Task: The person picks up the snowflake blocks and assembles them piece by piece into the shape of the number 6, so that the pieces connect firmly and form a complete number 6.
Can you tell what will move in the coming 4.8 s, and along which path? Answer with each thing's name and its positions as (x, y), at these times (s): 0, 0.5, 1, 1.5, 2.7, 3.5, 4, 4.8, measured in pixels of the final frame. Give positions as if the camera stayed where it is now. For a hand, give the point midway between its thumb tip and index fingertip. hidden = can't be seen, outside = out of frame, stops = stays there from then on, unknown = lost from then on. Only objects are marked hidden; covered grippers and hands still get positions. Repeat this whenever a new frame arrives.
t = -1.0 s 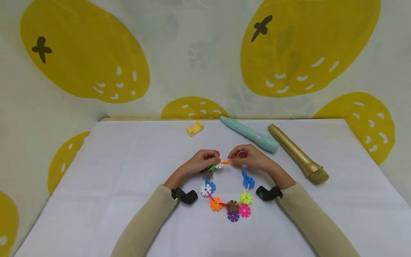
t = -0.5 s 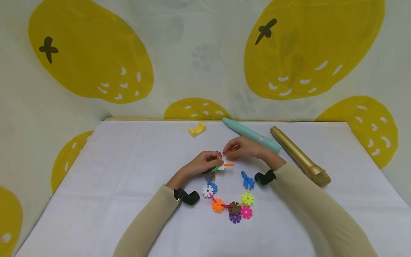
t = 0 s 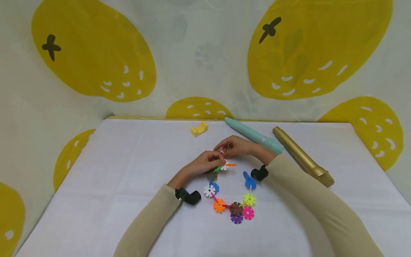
red snowflake block: (221, 153) (226, 155) (235, 160) (242, 163) (242, 165) stops
right hand: (223, 154) (232, 156) (240, 157) (245, 160) (246, 162) (244, 161) (242, 161) (252, 174)

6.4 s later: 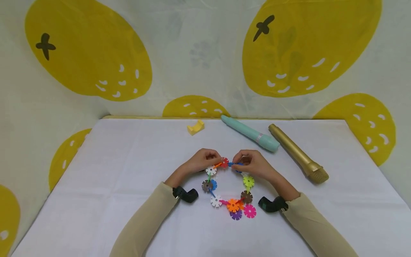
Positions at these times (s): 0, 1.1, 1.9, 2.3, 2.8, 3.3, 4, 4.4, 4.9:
multicolored snowflake block assembly: (228, 184) (228, 184) (234, 179) stops
pink snowflake block: (250, 211) (250, 211) (250, 211) (250, 211) (250, 211) (254, 214) (248, 190) (245, 168) (239, 153)
right hand: (237, 167) (235, 167) (249, 158) (258, 175) (256, 212) (258, 212) (255, 190) (251, 168) (244, 152)

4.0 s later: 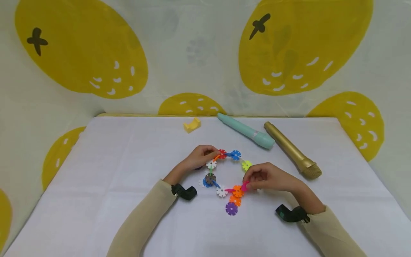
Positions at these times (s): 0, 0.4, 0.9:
pink snowflake block: (245, 186) (241, 165) (236, 151)
right hand: (251, 187) (247, 165) (240, 150)

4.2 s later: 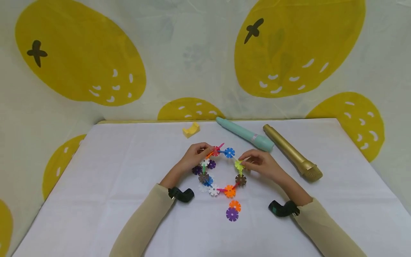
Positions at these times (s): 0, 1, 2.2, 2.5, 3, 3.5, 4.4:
orange snowflake block: (235, 206) (235, 206) (240, 211) (240, 210) (243, 208) (236, 183) (229, 147)
right hand: (246, 163) (242, 205) (246, 206) (243, 209) (247, 207) (239, 183) (234, 144)

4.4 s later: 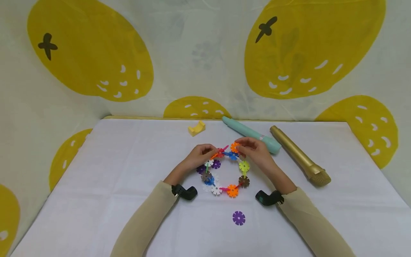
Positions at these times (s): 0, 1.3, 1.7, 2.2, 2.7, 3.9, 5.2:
right hand: (240, 145) (239, 142) (239, 141) (238, 143) (237, 143) (245, 181) (248, 222)

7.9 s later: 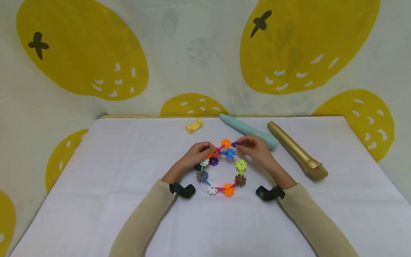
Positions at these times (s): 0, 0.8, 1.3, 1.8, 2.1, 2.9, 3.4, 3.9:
multicolored snowflake block assembly: (222, 171) (221, 176) (222, 180) (222, 180) (222, 181) (215, 184) stops
red snowflake block: (216, 153) (213, 159) (212, 164) (213, 164) (210, 165) (200, 171) stops
pink snowflake block: (220, 148) (217, 153) (215, 158) (216, 158) (214, 159) (202, 164) stops
orange snowflake block: (226, 143) (223, 149) (222, 153) (222, 152) (221, 152) (206, 158) stops
purple snowflake block: (235, 144) (231, 148) (229, 151) (230, 151) (228, 153) (213, 155) stops
purple snowflake block: (213, 161) (213, 161) hidden hidden hidden hidden (216, 160) (220, 155)
left hand: (219, 151) (222, 150) (221, 153) (222, 153) (221, 154) (207, 159) stops
right hand: (241, 146) (238, 150) (234, 152) (235, 153) (233, 159) (221, 160) (222, 158) (225, 150)

